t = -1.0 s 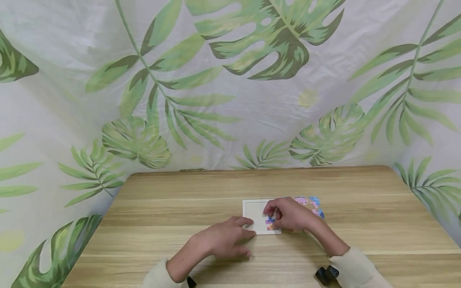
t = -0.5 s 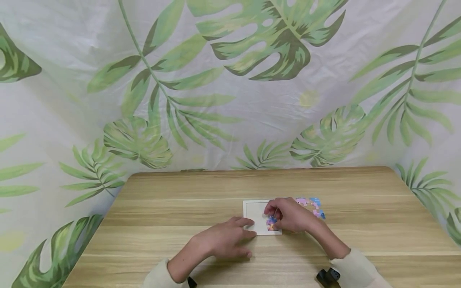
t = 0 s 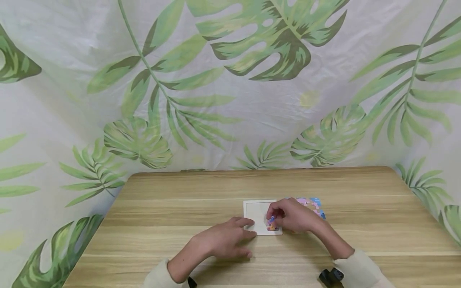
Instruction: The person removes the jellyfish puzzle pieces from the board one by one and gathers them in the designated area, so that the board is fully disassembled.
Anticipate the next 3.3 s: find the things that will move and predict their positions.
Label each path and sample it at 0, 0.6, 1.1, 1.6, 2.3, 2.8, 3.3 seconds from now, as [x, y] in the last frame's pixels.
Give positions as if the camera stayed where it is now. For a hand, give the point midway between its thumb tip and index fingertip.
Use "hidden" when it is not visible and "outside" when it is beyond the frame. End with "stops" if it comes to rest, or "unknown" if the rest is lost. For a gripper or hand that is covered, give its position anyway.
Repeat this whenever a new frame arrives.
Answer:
orange and blue corner puzzle piece: [272, 224] [275, 226] [287, 227] [305, 227] [324, 228] [323, 228] hidden
right hand: [262, 221] [265, 220] [275, 222] [294, 222] [311, 223] [311, 223] unknown

